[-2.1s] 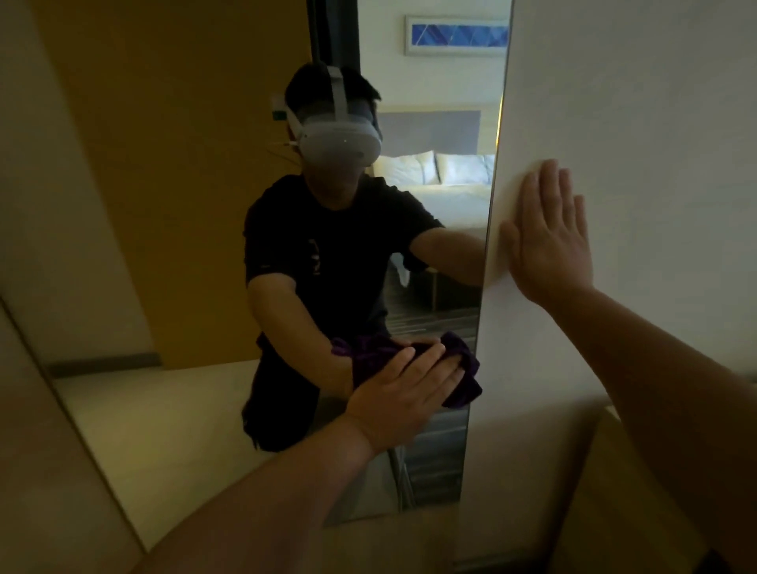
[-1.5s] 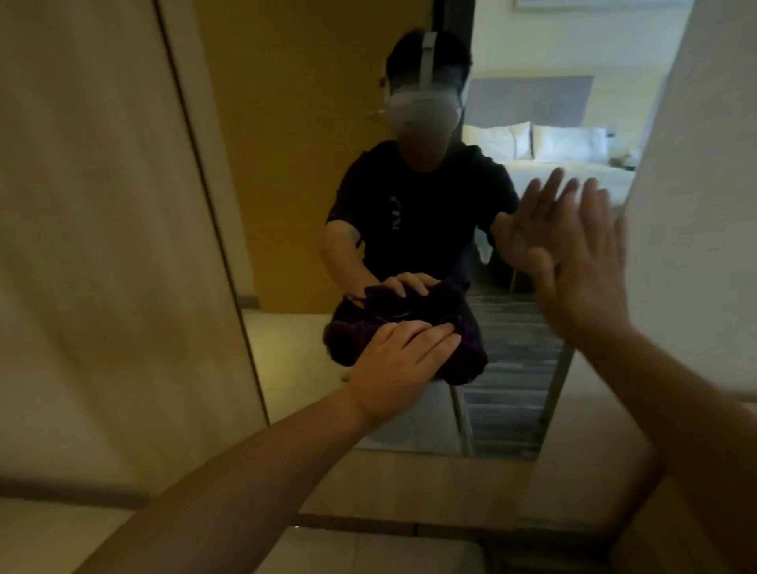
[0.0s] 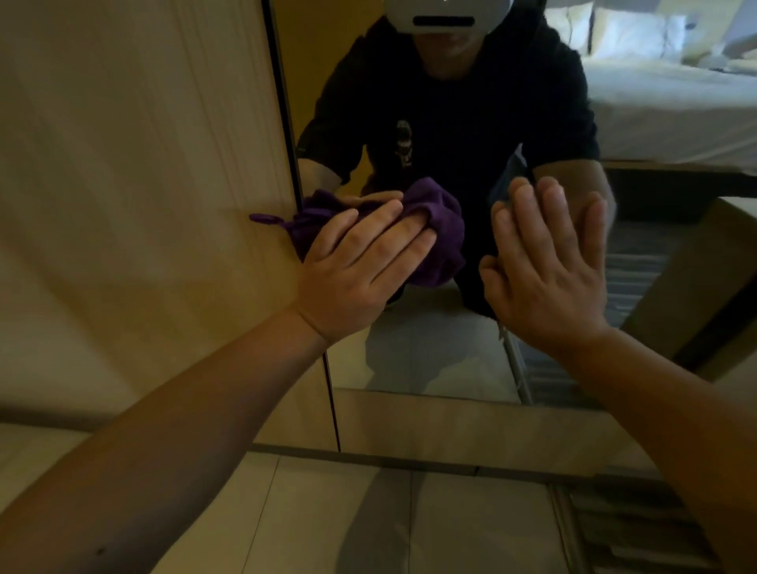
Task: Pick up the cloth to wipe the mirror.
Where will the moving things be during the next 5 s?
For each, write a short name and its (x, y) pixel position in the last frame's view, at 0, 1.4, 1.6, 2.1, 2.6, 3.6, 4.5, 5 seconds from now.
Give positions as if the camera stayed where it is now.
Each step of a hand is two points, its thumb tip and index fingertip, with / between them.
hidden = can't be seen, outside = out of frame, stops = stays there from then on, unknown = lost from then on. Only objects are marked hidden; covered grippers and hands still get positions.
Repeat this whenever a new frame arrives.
purple cloth: (384, 237) (459, 289) (444, 378) (510, 293) (524, 350) (717, 163) (570, 411) outside
left hand: (404, 249)/(428, 227) (483, 306)/(515, 288) (455, 391)/(479, 379) (532, 294)/(558, 276) (538, 366)/(570, 350) (749, 185)/outside (576, 418)/(613, 407) outside
right hand: (490, 256)/(510, 199) (608, 226)/(667, 161) (616, 230)/(673, 163) (637, 231)/(674, 161) (668, 259)/(739, 203) outside outside outside

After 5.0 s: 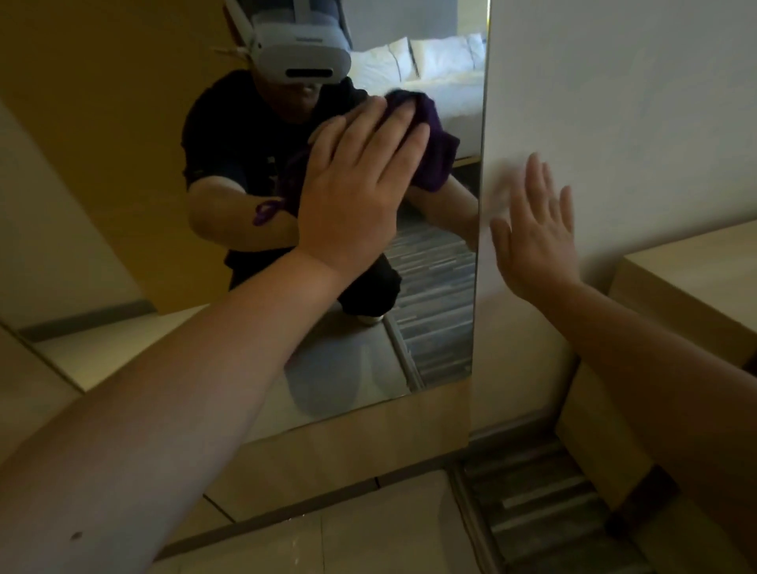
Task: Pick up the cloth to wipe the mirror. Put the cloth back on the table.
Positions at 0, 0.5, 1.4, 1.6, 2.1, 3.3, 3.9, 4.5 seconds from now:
purple cloth: (378, 156) (412, 301) (430, 182) (437, 227) (427, 366) hidden hidden hidden
left hand: (396, 159)/(416, 124) (433, 316)/(454, 291) (441, 183)/(457, 154) (464, 241)/(483, 209) (435, 387)/(461, 358) unknown
right hand: (496, 213)/(520, 164) (487, 223)/(511, 174) (492, 222)/(513, 172) (494, 230)/(510, 177) (501, 227)/(514, 177) unknown

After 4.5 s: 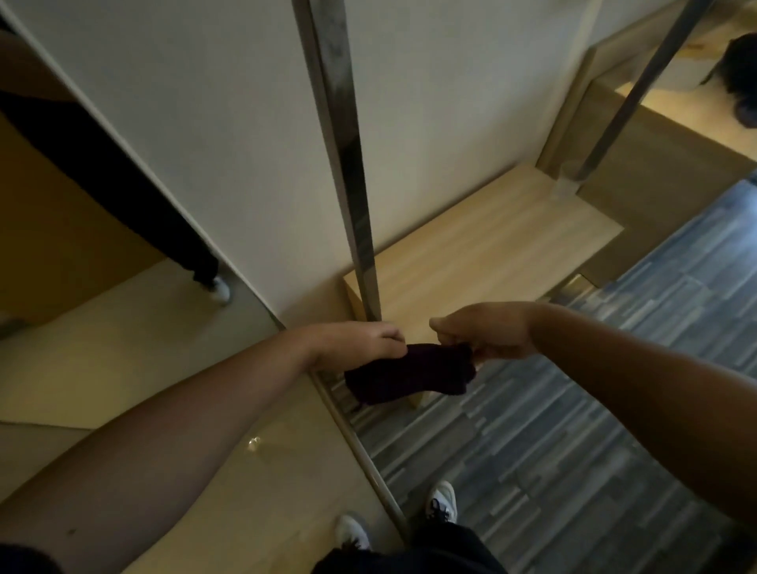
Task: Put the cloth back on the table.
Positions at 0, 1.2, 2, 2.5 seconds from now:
purple cloth: (410, 372) (436, 299) (434, 326) (431, 325)
left hand: (408, 346)/(408, 352) (405, 324)/(413, 320) (408, 311)/(407, 309) (404, 313)/(397, 314)
right hand: (425, 330)/(445, 358) (470, 314)/(461, 307) (455, 312)/(456, 309) (454, 312)/(456, 313)

